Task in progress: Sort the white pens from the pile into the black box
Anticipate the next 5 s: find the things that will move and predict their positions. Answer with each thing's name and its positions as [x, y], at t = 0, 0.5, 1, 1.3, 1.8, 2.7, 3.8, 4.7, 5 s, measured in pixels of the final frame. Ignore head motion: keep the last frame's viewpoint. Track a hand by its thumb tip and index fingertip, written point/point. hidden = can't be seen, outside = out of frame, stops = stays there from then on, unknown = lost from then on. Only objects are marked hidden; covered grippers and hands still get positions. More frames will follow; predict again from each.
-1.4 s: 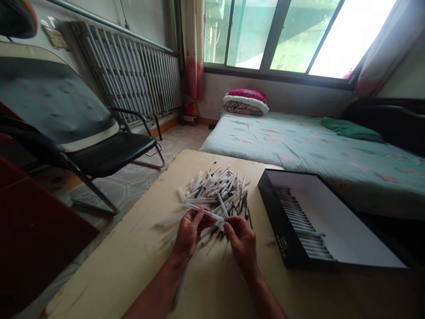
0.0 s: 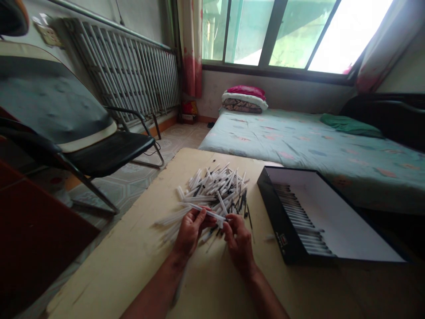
white pen: [208, 213] [208, 213] [209, 213] [209, 213] [210, 213] [210, 214] [238, 209] [217, 224] [216, 224]
translucent pen cap: hidden hidden hidden hidden hidden hidden [221, 224] [201, 208] [201, 211]
left hand: [208, 210]/[209, 210] [209, 211]/[208, 210] [210, 211]/[209, 211] [209, 210]/[209, 210] [210, 212]/[210, 211] [210, 213]/[211, 212] [220, 225]/[222, 223] [200, 206]/[202, 203] [200, 207]/[203, 205]
right hand: [227, 223]/[225, 221] [227, 224]/[225, 226] [229, 223]/[227, 234] [229, 224]/[226, 229] [230, 224]/[227, 234] [231, 225]/[225, 233] [242, 221]/[240, 219] [224, 234]/[221, 232] [224, 235]/[221, 234]

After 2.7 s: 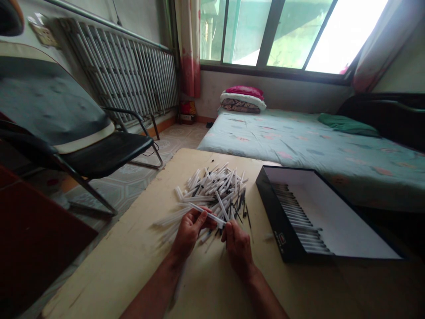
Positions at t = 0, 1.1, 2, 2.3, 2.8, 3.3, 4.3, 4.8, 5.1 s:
white pen: [209, 214] [237, 209] [216, 224] [215, 224] [216, 224] [213, 225] [245, 205] [303, 184] [296, 210]
small black pen cap: hidden hidden [215, 259] [215, 259] [215, 259] [215, 259] [215, 259] [223, 251] hidden
translucent pen cap: hidden [220, 224] [200, 209] [200, 211] [202, 212] hidden hidden hidden hidden
left hand: [209, 213]/[210, 212] [219, 225]/[221, 223] [199, 206]/[201, 204] [199, 208]/[202, 206] [202, 209]/[203, 207] [204, 210]/[204, 209] [224, 261]/[218, 253] [211, 255]/[217, 257] [213, 217]/[219, 209]
right hand: [230, 225]/[224, 234] [241, 221]/[239, 219] [223, 234]/[220, 232] [224, 235]/[220, 234] [224, 235]/[221, 232] [219, 233]/[216, 238] [249, 212]/[241, 218] [310, 199]/[304, 197] [312, 216]/[306, 216]

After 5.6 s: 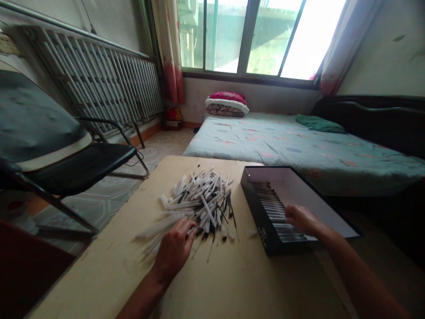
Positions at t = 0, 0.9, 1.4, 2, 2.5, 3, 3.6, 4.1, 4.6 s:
white pen: hidden hidden hidden [179, 225] [175, 222] [174, 222] [189, 231] [176, 222] [184, 226]
thin black pen refill: hidden hidden hidden hidden [217, 205] [196, 234] [204, 241] hidden hidden
left hand: [196, 230]/[198, 229] [188, 233]/[191, 228] [188, 232]/[192, 228] [184, 227]/[185, 226] [181, 221]/[181, 222] [175, 219]/[176, 220] [195, 234]/[197, 232] [177, 224]/[177, 221] [187, 228]/[190, 224]
right hand: [291, 219]/[287, 221] [247, 207]/[244, 205] [216, 221]/[215, 222] [220, 216]/[218, 219] [218, 210]/[219, 213] [206, 242]/[200, 241] [220, 228]/[212, 233] [248, 263]/[248, 264] [211, 233]/[210, 231]

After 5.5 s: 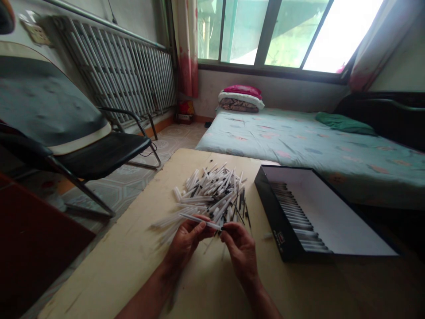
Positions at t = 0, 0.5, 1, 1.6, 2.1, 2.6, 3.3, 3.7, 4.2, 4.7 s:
right hand: [223, 233]/[224, 228] [230, 229]/[228, 227] [224, 232]/[224, 226] [222, 234]/[223, 231] [223, 233]/[222, 236] [224, 234]/[222, 243] [223, 235]/[221, 239] [223, 235]/[220, 240] [224, 236]/[221, 247] [224, 236]/[221, 246]

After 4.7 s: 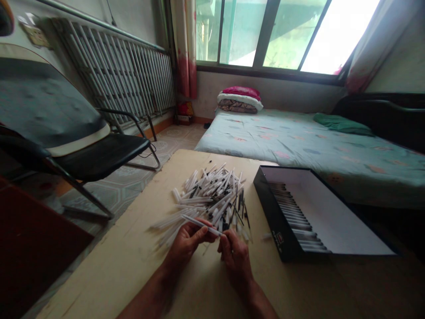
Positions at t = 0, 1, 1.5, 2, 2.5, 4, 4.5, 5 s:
white pen: [203, 226] [246, 213] [247, 215] [237, 224] [210, 231] [214, 234] [267, 199] [301, 227]
translucent pen cap: hidden hidden [224, 223] [206, 211] [197, 213] hidden hidden hidden
left hand: [208, 229]/[210, 226] [190, 256]/[199, 241] [223, 233]/[230, 234] [209, 213]/[208, 209] [198, 212]/[196, 205] [208, 217]/[210, 215] [200, 219]/[194, 205] [198, 218]/[194, 207]
right hand: [223, 237]/[220, 246] [246, 224]/[240, 225] [248, 225]/[242, 225] [237, 233]/[232, 230] [218, 246]/[215, 253] [218, 239]/[214, 256] [275, 222]/[266, 216] [313, 226]/[306, 228]

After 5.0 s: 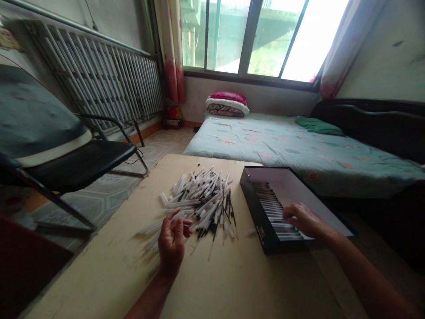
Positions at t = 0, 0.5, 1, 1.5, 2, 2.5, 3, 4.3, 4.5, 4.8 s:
white pen: hidden hidden hidden hidden [198, 205] [193, 201] [178, 217] [187, 221] stops
thin black pen refill: hidden hidden [228, 209] [231, 211] [233, 219] [226, 227] [203, 238] hidden hidden hidden
left hand: [184, 220]/[181, 210] [181, 219]/[179, 211] [185, 221]/[184, 214] [198, 227]/[202, 222] [209, 219]/[210, 217] [200, 211]/[197, 212] [184, 217]/[181, 214] [190, 221]/[190, 219] [191, 219]/[189, 218] [194, 221]/[193, 219]
right hand: [291, 219]/[286, 222] [280, 201]/[276, 199] [230, 215]/[229, 216] [231, 216]/[232, 220] [235, 226]/[236, 224] [229, 234]/[227, 230] [210, 250]/[206, 247] [234, 213]/[231, 215] [222, 216]/[222, 219] [212, 232]/[212, 227]

